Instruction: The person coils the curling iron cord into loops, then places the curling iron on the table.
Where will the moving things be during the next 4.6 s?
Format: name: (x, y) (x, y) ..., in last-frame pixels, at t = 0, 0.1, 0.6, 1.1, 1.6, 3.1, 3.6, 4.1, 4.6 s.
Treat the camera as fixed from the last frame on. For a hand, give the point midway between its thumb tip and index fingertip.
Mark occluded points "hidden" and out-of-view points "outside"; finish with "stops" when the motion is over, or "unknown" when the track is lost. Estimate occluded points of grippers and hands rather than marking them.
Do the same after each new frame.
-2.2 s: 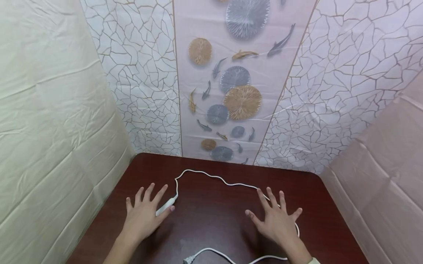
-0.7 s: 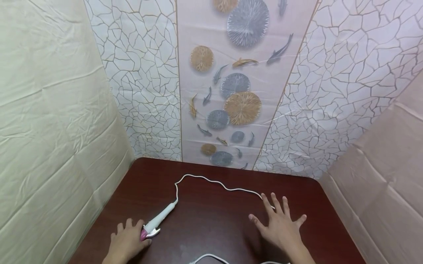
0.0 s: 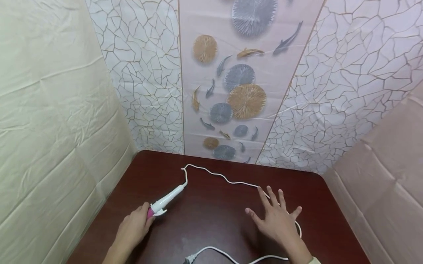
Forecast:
white and pink curling iron with cord: (161, 203) (165, 200) (182, 194) (192, 199) (191, 197) (194, 193) (195, 191) (193, 187) (191, 189)
left hand: (157, 213) (160, 209) (178, 198) (187, 204) (188, 201) (191, 194) (190, 191) stops
right hand: (256, 196) (253, 195) (241, 183) (230, 171) (234, 178) (232, 180) (230, 185) (225, 198) (229, 196)

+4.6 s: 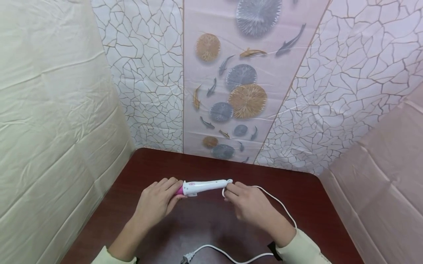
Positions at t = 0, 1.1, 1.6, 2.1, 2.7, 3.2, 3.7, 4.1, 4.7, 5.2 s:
white and pink curling iron with cord: (194, 188) (198, 194) (198, 196) (196, 193) (194, 187) (193, 183) (194, 182) (197, 186) (200, 193) (201, 195)
right hand: (230, 194) (239, 166) (238, 164) (235, 179) (232, 192) (231, 201) (233, 210) (239, 204) (241, 181) (237, 175)

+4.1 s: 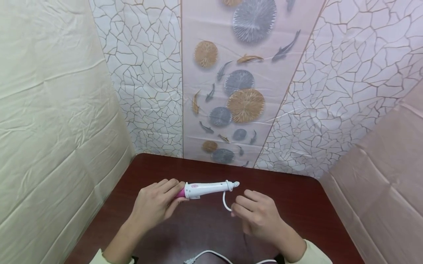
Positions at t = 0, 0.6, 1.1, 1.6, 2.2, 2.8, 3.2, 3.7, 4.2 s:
white and pink curling iron with cord: (196, 189) (198, 196) (200, 199) (200, 202) (197, 199) (195, 196) (193, 188) (196, 189) (197, 189)
left hand: (191, 190) (193, 196) (194, 198) (193, 201) (189, 198) (186, 193) (187, 189) stops
right hand: (237, 207) (239, 184) (235, 178) (234, 175) (235, 170) (231, 177) (232, 177) (234, 177) (235, 179)

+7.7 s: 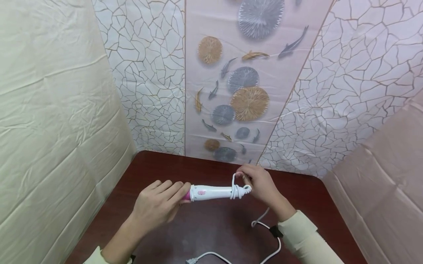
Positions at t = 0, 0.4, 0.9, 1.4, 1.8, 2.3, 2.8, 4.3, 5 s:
white and pink curling iron with cord: (203, 193) (199, 187) (199, 182) (199, 184) (199, 186) (202, 192) (204, 196) (207, 190) (204, 181)
right hand: (242, 175) (239, 188) (229, 199) (231, 206) (236, 192) (238, 177) (244, 167) (240, 188) (232, 210)

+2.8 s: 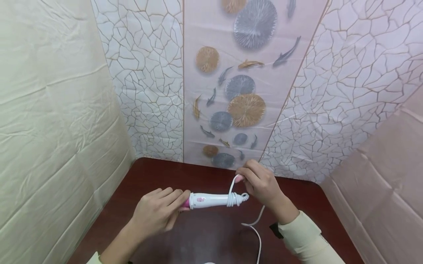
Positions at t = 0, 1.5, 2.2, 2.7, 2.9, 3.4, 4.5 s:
white and pink curling iron with cord: (202, 200) (205, 195) (202, 185) (201, 184) (201, 186) (205, 192) (208, 205)
left hand: (193, 197) (195, 190) (194, 185) (193, 184) (193, 186) (197, 191) (199, 201)
right hand: (241, 171) (238, 192) (230, 214) (235, 210) (239, 203) (247, 191) (245, 177)

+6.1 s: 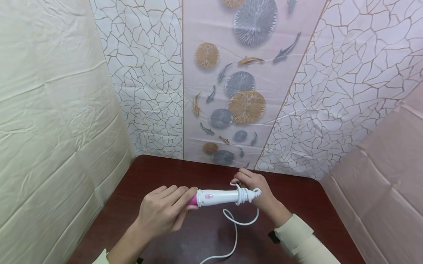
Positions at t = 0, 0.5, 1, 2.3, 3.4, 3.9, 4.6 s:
white and pink curling iron with cord: (210, 197) (208, 193) (203, 187) (205, 190) (207, 195) (210, 202) (212, 203)
left hand: (200, 194) (198, 190) (195, 186) (197, 190) (199, 195) (202, 201) (202, 200)
right hand: (236, 181) (237, 188) (229, 202) (240, 191) (245, 174) (248, 163) (244, 166)

